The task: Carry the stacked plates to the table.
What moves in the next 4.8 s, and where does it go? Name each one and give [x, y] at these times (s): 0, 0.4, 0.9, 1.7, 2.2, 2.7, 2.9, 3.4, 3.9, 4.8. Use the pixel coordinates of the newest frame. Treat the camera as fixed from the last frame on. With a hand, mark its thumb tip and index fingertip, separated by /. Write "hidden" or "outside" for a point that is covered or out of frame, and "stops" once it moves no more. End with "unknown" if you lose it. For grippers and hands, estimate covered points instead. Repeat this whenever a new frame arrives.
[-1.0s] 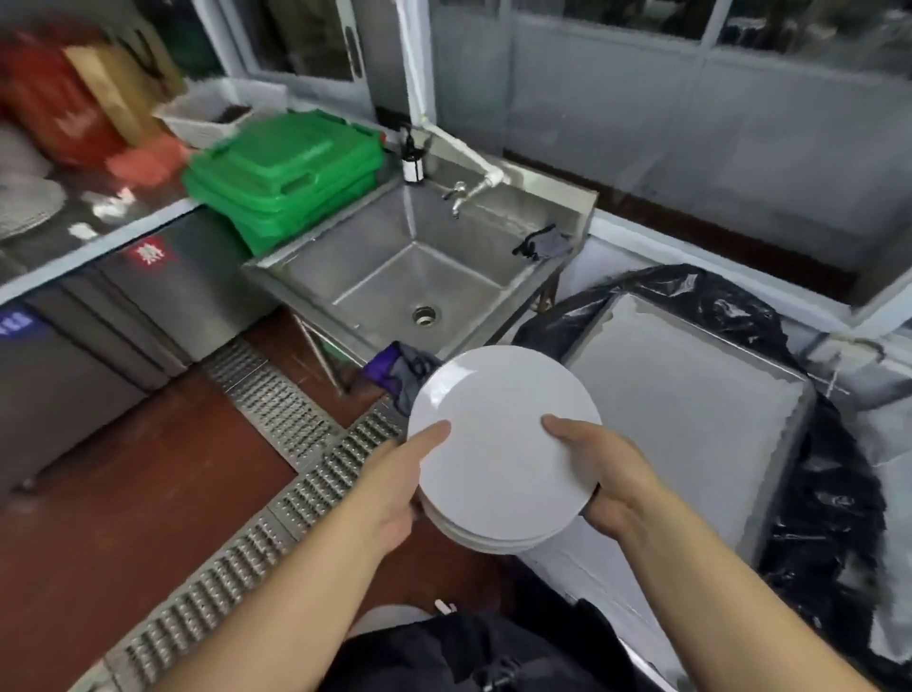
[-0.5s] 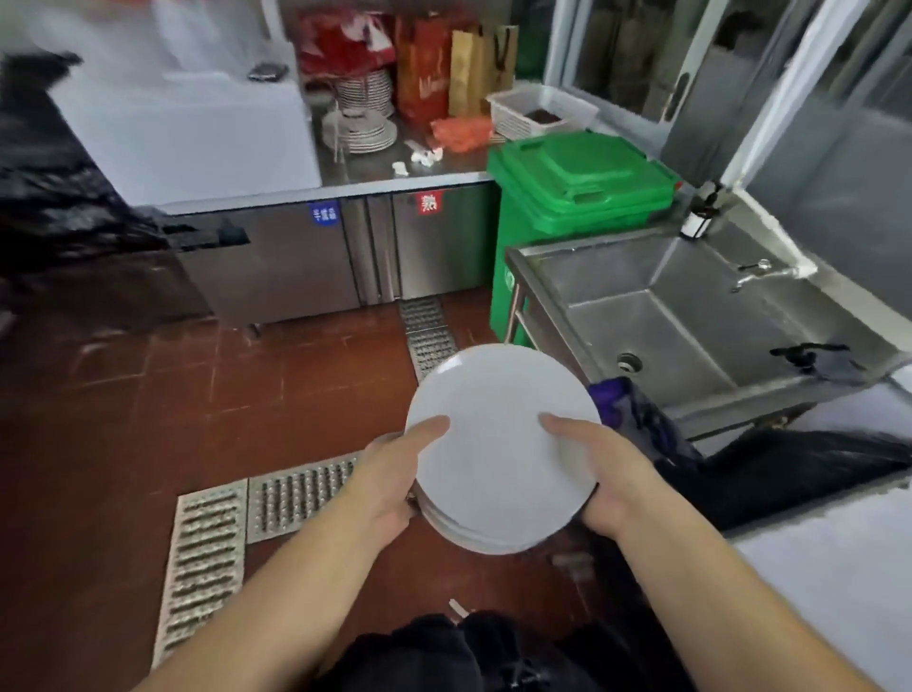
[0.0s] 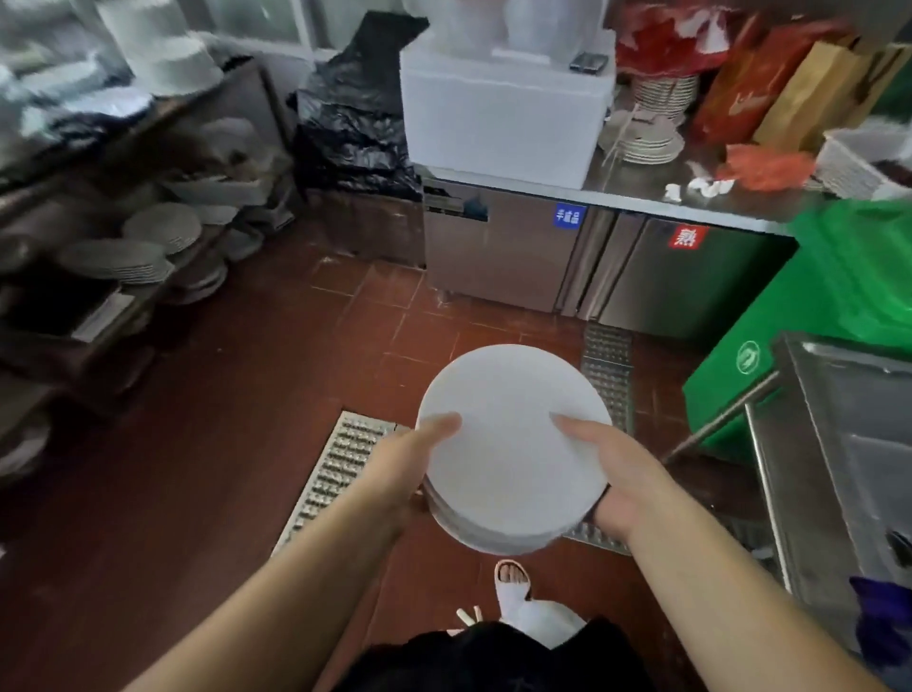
stack of white plates: [514, 445] [412, 344] [240, 336] [21, 273] outside outside outside outside outside outside
left hand: [462, 420]/[458, 438] [362, 347]/[368, 370] [186, 357]/[209, 371] outside outside outside outside outside outside outside
right hand: [551, 420]/[544, 421] [433, 310]/[428, 322] [249, 301]/[249, 316] [29, 246]/[34, 261] outside outside outside outside outside outside

